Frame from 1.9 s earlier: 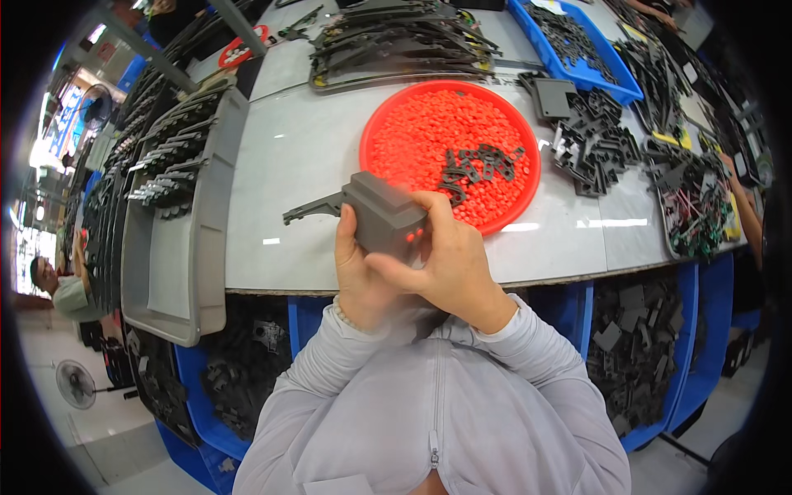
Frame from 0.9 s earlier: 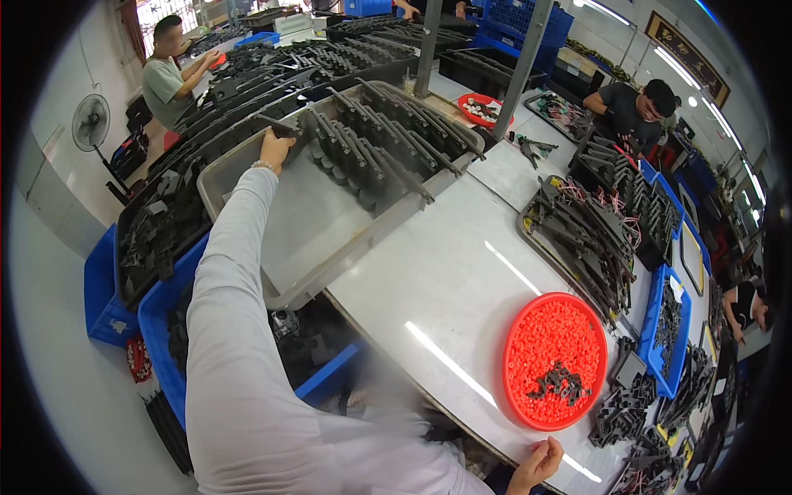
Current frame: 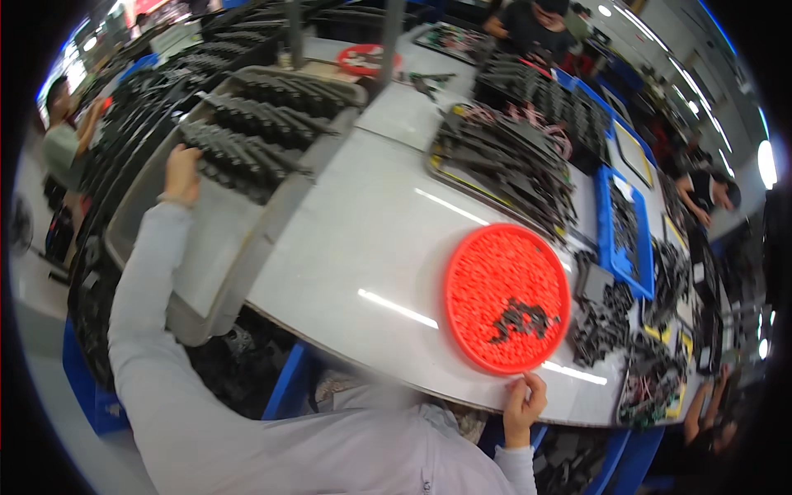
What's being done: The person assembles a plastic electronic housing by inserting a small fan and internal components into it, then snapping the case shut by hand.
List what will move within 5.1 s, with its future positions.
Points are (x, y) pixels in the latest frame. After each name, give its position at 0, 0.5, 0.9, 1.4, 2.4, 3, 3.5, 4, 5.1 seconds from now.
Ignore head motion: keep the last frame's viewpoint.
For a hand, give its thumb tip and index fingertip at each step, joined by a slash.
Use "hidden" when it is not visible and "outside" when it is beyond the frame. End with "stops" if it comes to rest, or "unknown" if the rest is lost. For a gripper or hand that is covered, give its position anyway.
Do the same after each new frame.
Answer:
bunch of dark gray plastic shells: hidden hidden hidden hidden hidden (238, 417) (242, 419) (236, 419) (202, 414)
left hand: (196, 150)/(187, 143) (462, 269)/(473, 249) (402, 335)/(411, 324) (194, 362)/(170, 352) (200, 391)/(162, 367) (252, 439)/(203, 408) (252, 433)/(207, 408) (250, 436)/(207, 413) (230, 432)/(187, 405)
right hand: (521, 382)/(523, 374) (529, 381)/(531, 376) (568, 287)/(578, 267) (553, 150)/(553, 128) (292, 413)/(261, 381) (230, 395)/(237, 378) (235, 409)/(255, 401) (227, 404)/(249, 405) (212, 416)/(210, 416)

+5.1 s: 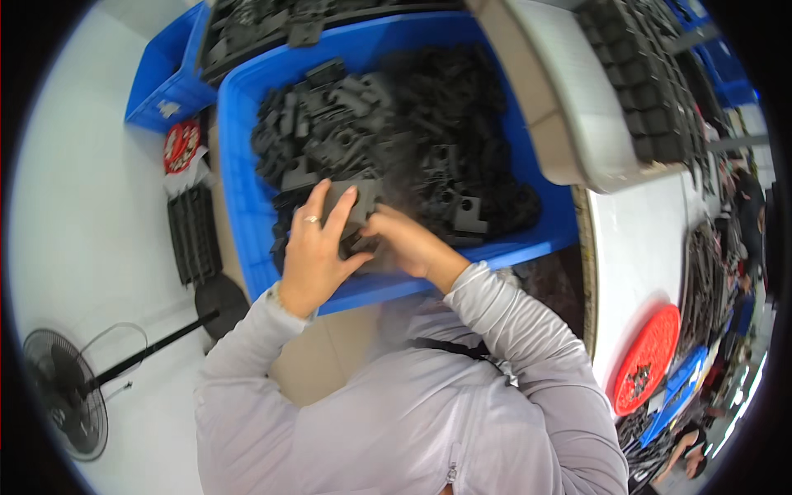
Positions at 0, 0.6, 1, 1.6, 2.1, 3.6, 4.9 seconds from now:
bunch of dark gray plastic shells: (353, 213) (670, 256) (668, 191) stops
bunch of dark gray plastic shells: hidden hidden hidden (377, 144) (371, 140) (375, 137) (688, 259)
left hand: (363, 257)/(351, 190) (653, 281)/(696, 250) (621, 318)/(649, 300) (355, 157)/(376, 100) (373, 122)/(366, 73) (386, 159)/(377, 110) (676, 290)/(709, 264)
right hand: (365, 225)/(349, 219) (667, 265)/(666, 249) (686, 247)/(705, 240) (471, 255)/(475, 220) (399, 135)/(397, 153) (389, 144)/(380, 156) (683, 272)/(679, 250)

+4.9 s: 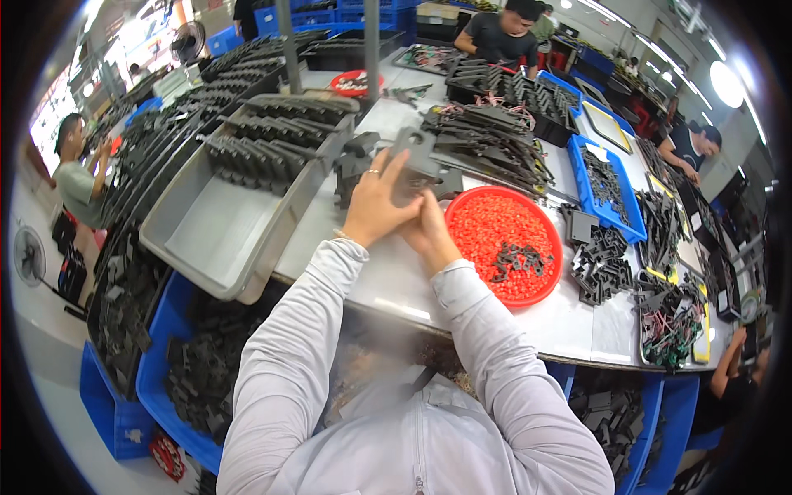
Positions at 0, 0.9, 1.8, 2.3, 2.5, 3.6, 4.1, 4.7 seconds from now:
bunch of dark gray plastic shells: (417, 167) (403, 190) stops
dark gray shell with round hole: hidden hidden (403, 140) (398, 278) (399, 267) (404, 273) (410, 267) (512, 159)
long dark plastic strip with wired circuit boards: hidden hidden hidden (482, 117) (497, 109) (572, 79) (609, 103) (604, 132)
left hand: (419, 201)/(407, 152) (422, 157)/(413, 135) (403, 152)/(401, 140) (390, 317)/(398, 297) (388, 316)/(399, 269) (400, 272)/(380, 263) (398, 258)/(409, 249) (511, 147)/(521, 147)
right hand: (421, 181)/(400, 178) (519, 335)/(517, 330) (552, 202)/(551, 196) (491, 129)/(496, 112) (499, 115)/(508, 104) (576, 88)/(577, 89) (610, 110)/(603, 112) (610, 139)/(605, 139)

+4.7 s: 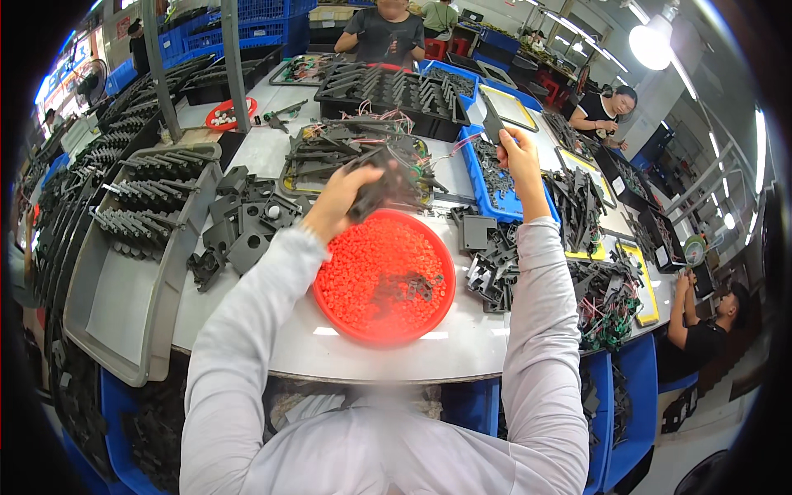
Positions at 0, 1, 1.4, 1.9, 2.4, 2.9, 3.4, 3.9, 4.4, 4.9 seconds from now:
dark gray shell with round hole: (377, 183) (381, 203) (375, 297) (371, 341) (387, 354) (333, 345) (335, 336) (349, 332) (346, 331) (339, 327)
long dark plastic strip with wired circuit boards: (494, 125) (543, 227) (465, 298) (393, 344) (387, 361) (326, 323) (319, 309) (343, 305) (338, 308) (333, 314)
small dark gray button bracket: hidden hidden hidden hidden hidden hidden (413, 269) (387, 317) (380, 321) hidden
left hand: (372, 171)/(387, 166) (390, 185)/(400, 191) (377, 319)/(391, 268) (381, 383)/(387, 311) (393, 388)/(394, 333) (351, 370)/(357, 313) (335, 346)/(357, 314) (358, 341)/(371, 310) (357, 343)/(364, 309) (350, 346)/(356, 304)
right hand: (500, 132)/(496, 132) (558, 232)/(539, 219) (486, 313)/(466, 295) (414, 358)/(407, 336) (405, 368)/(397, 351) (439, 302)/(434, 284) (416, 272)/(420, 266) (391, 322)/(392, 322) (387, 313)/(380, 319) (411, 303)/(391, 292)

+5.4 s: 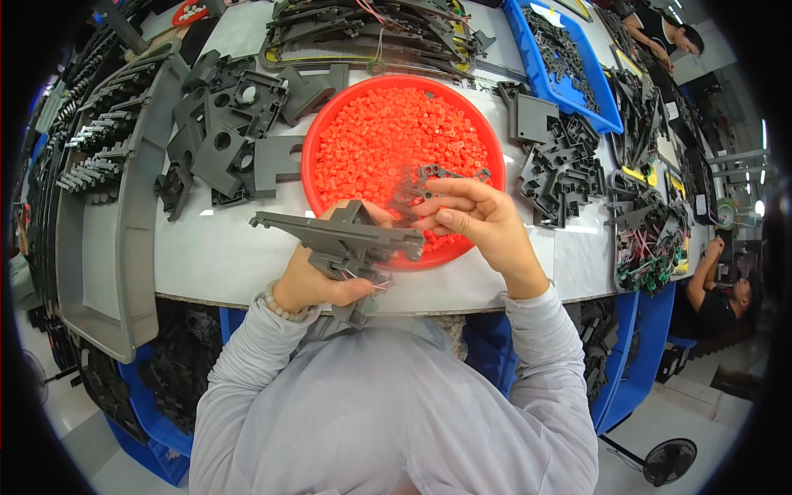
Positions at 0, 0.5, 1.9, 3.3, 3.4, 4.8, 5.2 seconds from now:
dark gray shell with round hole: (350, 254) (355, 249) (359, 243) (353, 246) (352, 246) (351, 231) (367, 238)
long dark plastic strip with wired circuit boards: (340, 235) (351, 249) (361, 247) (345, 234) (342, 232) (328, 254) (359, 265)
left hand: (371, 286)/(378, 214) (382, 292)/(388, 218) (389, 289)/(393, 211) (387, 284)/(391, 209) (384, 282)/(387, 206) (369, 314)/(376, 177) (390, 317)/(398, 201)
right hand: (442, 215)/(424, 191) (419, 242)/(397, 206) (444, 213)/(439, 199) (417, 239)/(411, 222) (417, 240)/(411, 223) (414, 263)/(411, 241) (425, 270)/(411, 256)

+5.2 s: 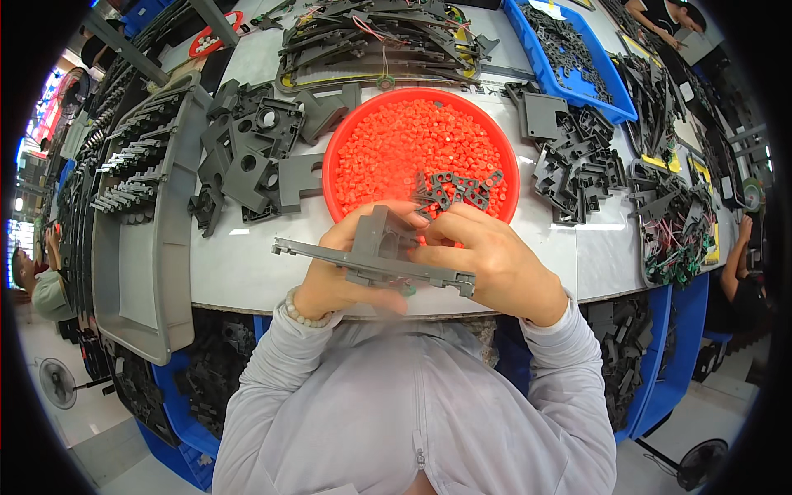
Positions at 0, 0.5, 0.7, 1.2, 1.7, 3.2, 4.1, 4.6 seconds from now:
dark gray shell with round hole: (381, 243) (375, 242) (384, 241) (375, 240) (373, 239) (355, 258) (345, 244) (336, 239)
long dark plastic strip with wired circuit boards: (375, 267) (375, 264) (385, 261) (375, 263) (372, 268) (333, 243) (314, 257) (299, 256)
small red button: hidden hidden hidden hidden hidden (384, 273) (378, 247) (371, 243)
small red button: hidden hidden hidden hidden (403, 243) (395, 275) (389, 248) (380, 244)
left hand: (406, 316)/(408, 206) (406, 308)/(405, 210) (415, 312)/(414, 212) (408, 314)/(408, 206) (411, 309)/(401, 202) (355, 302)/(371, 210) (366, 267)/(357, 192) (359, 252)/(344, 188)
right hand: (440, 271)/(425, 258) (430, 270)/(412, 259) (435, 271)/(419, 259) (428, 274)/(414, 258) (422, 261)/(418, 244) (389, 326)/(374, 326) (418, 295)/(428, 271) (406, 318)/(410, 277)

